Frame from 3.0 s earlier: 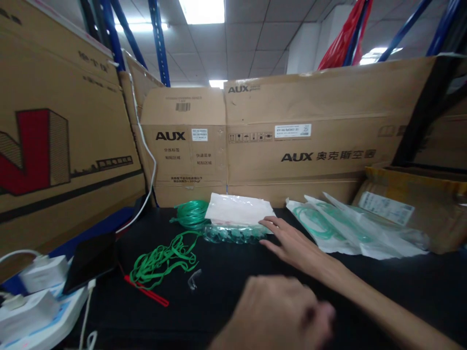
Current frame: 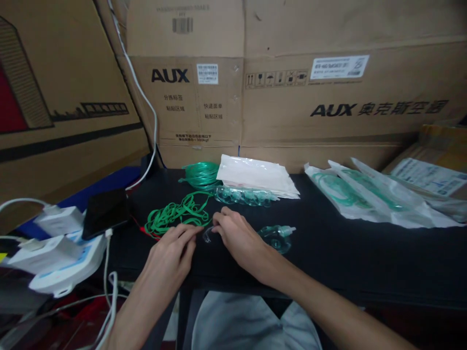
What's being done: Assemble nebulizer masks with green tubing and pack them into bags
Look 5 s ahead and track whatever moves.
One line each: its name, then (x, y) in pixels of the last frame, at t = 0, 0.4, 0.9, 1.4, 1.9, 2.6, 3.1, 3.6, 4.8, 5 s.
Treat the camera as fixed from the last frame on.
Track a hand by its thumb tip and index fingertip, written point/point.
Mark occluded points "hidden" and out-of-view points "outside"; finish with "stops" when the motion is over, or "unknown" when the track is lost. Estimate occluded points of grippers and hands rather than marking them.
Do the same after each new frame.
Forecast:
clear green nebulizer mask: (277, 237) (277, 237) (277, 237) (270, 232) (267, 211) (265, 213) (271, 208) (275, 202) (271, 206) (275, 196)
metal nose clip: hidden (208, 234) (226, 237) (238, 241) (253, 207) (249, 208) (251, 205) hidden (255, 214) (252, 197)
left hand: (194, 236)/(204, 231) (194, 237)/(207, 231) (211, 242)/(221, 234) (233, 234)/(234, 241) (253, 202)/(255, 209) (254, 213)/(256, 208) (259, 213)/(260, 204) (260, 204)/(262, 197) (255, 209)/(254, 201) (256, 199)/(244, 192)
right hand: (220, 229)/(213, 232) (223, 230)/(215, 237) (239, 229)/(228, 235) (278, 241)/(269, 220) (267, 217)/(260, 209) (264, 220)/(257, 216) (266, 211)/(257, 207) (275, 203)/(260, 198) (269, 208)/(256, 200) (271, 206)/(261, 191)

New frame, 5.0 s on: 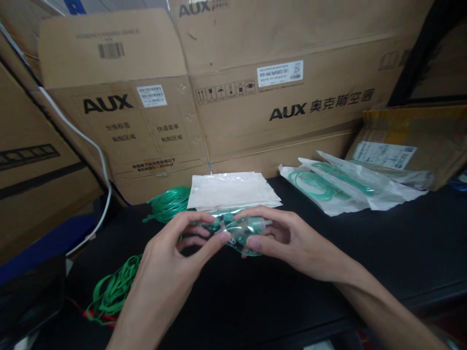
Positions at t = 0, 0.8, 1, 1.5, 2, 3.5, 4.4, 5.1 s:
clear green nebulizer mask: (244, 234) (243, 230) (250, 231) (254, 233) (261, 235) (263, 233) (263, 238) (267, 244)
metal nose clip: (224, 230) (228, 233) (231, 230) (231, 228) (234, 225) (245, 221) (249, 231) (255, 240)
left hand: (227, 234)/(215, 226) (232, 227)/(227, 250) (236, 229)/(231, 245) (232, 222)/(229, 255) (240, 228)/(237, 253) (248, 224)/(244, 235) (254, 230)/(246, 238) (250, 244)/(251, 253)
right hand: (244, 246)/(231, 225) (240, 242)/(232, 208) (238, 242)/(234, 209) (245, 243)/(237, 216) (249, 245)/(243, 215) (259, 223)/(245, 223) (255, 246)/(254, 234) (257, 238)/(255, 242)

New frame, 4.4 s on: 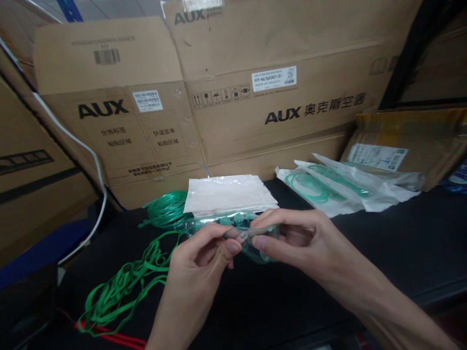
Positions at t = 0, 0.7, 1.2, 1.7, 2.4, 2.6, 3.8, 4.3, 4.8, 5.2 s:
clear green nebulizer mask: (257, 244) (261, 250) (255, 256) (251, 255) (254, 277) (254, 286) (258, 250) (253, 247) (235, 251) (241, 263)
metal nose clip: (243, 236) (249, 246) (250, 252) (252, 259) (254, 285) (254, 294) (267, 258) (260, 244) (235, 267) (243, 281)
left hand: (248, 236)/(241, 244) (244, 249)/(246, 259) (237, 248)/(244, 256) (250, 258)/(249, 265) (251, 275)/(248, 288) (250, 278)/(248, 297) (234, 261)/(256, 256) (231, 255)/(247, 256) (229, 255)/(237, 264) (234, 267)/(240, 278)
right hand: (249, 252)/(247, 240) (250, 244)/(248, 248) (260, 255)/(255, 245) (253, 276)/(258, 260) (256, 307)/(259, 291) (253, 305)/(258, 305) (249, 264)/(244, 233) (244, 257)/(240, 236) (242, 293)/(237, 264) (245, 271)/(245, 283)

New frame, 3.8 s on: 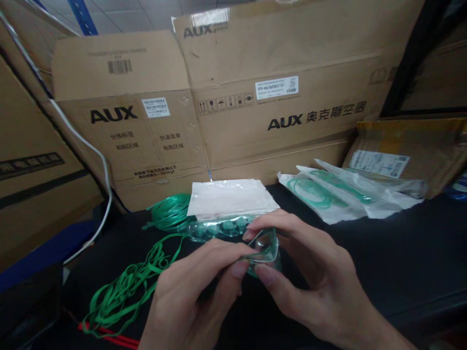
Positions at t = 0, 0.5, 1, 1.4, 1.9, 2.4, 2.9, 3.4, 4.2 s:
clear green nebulizer mask: (263, 253) (258, 250) (241, 253) (247, 265) (249, 281) (232, 242) (258, 257) (270, 270) (267, 272)
metal nose clip: (271, 261) (264, 247) (241, 268) (248, 283) (250, 298) (248, 269) (247, 252) (257, 268) (254, 269)
left hand: (240, 263)/(261, 259) (236, 258)/(252, 258) (234, 257)/(243, 265) (239, 269)/(245, 279) (247, 274)/(250, 296) (237, 237)/(241, 242) (184, 195)/(177, 196) (172, 212)/(171, 216) unknown
right hand: (254, 266)/(250, 236) (249, 259)/(246, 239) (247, 294)/(243, 265) (251, 273)/(250, 285) (252, 281)/(259, 308) (231, 256)/(224, 214) (267, 264)/(250, 240) (279, 276)/(262, 256) (276, 277)/(260, 256)

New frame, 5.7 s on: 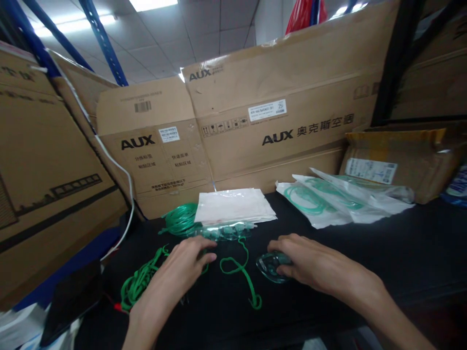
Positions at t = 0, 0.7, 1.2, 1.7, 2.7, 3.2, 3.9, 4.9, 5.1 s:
clear green nebulizer mask: (273, 266) (272, 265) (273, 263) (266, 257) (266, 257) (270, 263) (242, 223) stops
green elastic strap: (242, 269) (242, 269) (256, 296) (255, 287) (242, 259) (234, 252) (221, 261) (222, 255) (222, 255)
left hand: (214, 253)/(218, 245) (167, 250)/(173, 245) (248, 298)/(266, 299) (248, 283)/(255, 292) (254, 265)/(259, 270) (242, 251)/(249, 250) (231, 240)/(238, 238) (235, 246)/(241, 244) (235, 245)/(240, 243)
right hand: (286, 268)/(268, 252) (282, 267)/(266, 250) (281, 270)/(267, 252) (269, 305)/(259, 297) (258, 267)/(255, 269) (274, 276)/(261, 250) (245, 224)/(238, 214) (237, 232)/(237, 217) (237, 232)/(239, 217)

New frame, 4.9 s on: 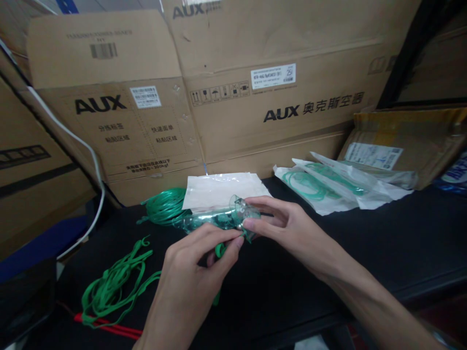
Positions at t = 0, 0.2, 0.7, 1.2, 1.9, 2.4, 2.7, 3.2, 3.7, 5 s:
clear green nebulizer mask: (247, 216) (248, 215) (245, 217) (240, 226) (240, 229) (227, 228) (225, 227) (234, 223) (272, 263) (280, 303)
metal nose clip: hidden hidden hidden hidden hidden hidden hidden hidden (265, 260) (272, 303)
green elastic strap: (220, 253) (219, 252) (218, 247) (219, 247) (228, 249) (221, 232) (224, 227) (219, 237) (247, 269) (258, 320)
left hand: (237, 241)/(243, 238) (236, 240)/(243, 236) (234, 240)/(227, 205) (238, 242)/(236, 223) (233, 243)/(239, 228) (221, 236)/(222, 223) (219, 236)/(219, 224) (227, 235)/(227, 228) (228, 236)/(239, 228) (244, 256)/(252, 262)
right hand: (241, 224)/(237, 205) (240, 224)/(240, 204) (240, 232)/(239, 207) (239, 224)/(239, 206) (248, 227)/(242, 236) (272, 203)/(270, 212) (286, 194)/(283, 203) (258, 209)/(253, 203) (281, 293)/(251, 254) (296, 343)/(257, 292)

